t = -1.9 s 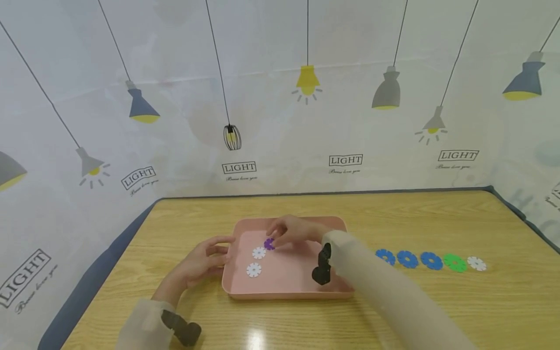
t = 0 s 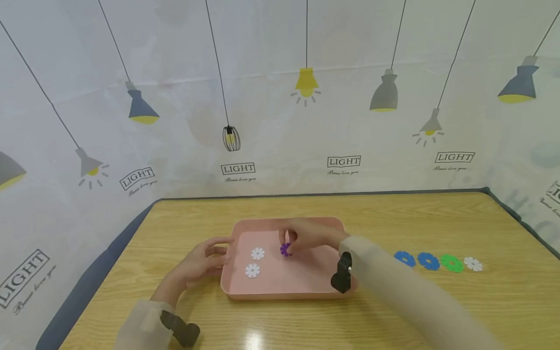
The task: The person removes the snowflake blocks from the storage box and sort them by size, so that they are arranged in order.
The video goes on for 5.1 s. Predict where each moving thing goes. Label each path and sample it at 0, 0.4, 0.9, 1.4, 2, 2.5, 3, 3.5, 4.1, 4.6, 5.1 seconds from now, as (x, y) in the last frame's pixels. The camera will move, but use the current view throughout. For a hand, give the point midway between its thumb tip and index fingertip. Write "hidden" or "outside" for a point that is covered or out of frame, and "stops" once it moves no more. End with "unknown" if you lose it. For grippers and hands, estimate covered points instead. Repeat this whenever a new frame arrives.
purple snowflake block: (285, 250) (314, 238) (372, 227) (435, 231) (483, 249) (493, 262) stops
right hand: (287, 245) (313, 234) (368, 224) (426, 225) (471, 240) (478, 252) (477, 255) (463, 239) (375, 225) (305, 231) (276, 237)

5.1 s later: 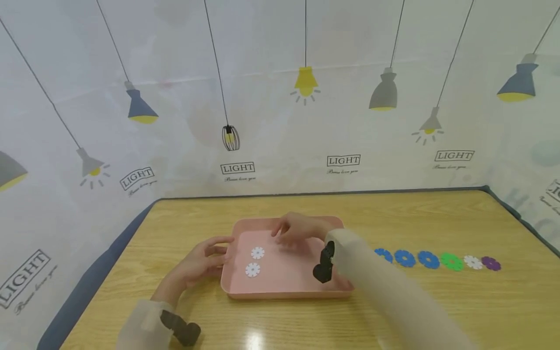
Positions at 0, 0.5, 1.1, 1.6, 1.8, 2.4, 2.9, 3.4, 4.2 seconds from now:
white snowflake block: (258, 253) (258, 253) (257, 252) (259, 249) (262, 248) (296, 231) (354, 220) (426, 226) (508, 256)
right hand: (276, 236) (262, 244) (260, 248) (263, 245) (265, 242) (297, 224) (353, 214) (422, 219) (503, 243)

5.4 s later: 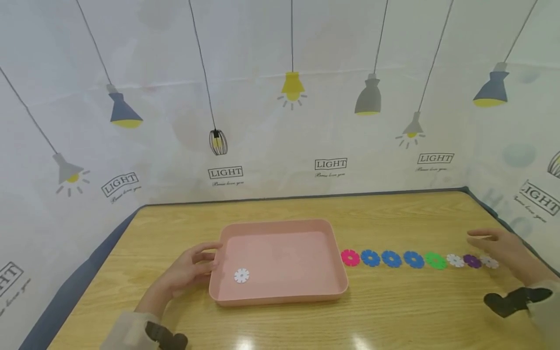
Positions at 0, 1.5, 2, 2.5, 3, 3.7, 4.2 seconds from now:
white snowflake block: (242, 275) (242, 275) (242, 275) (242, 276) (249, 273) (311, 231) (394, 226)
right hand: (457, 231) (254, 256) (248, 267) (247, 268) (255, 263) (313, 226) (392, 223)

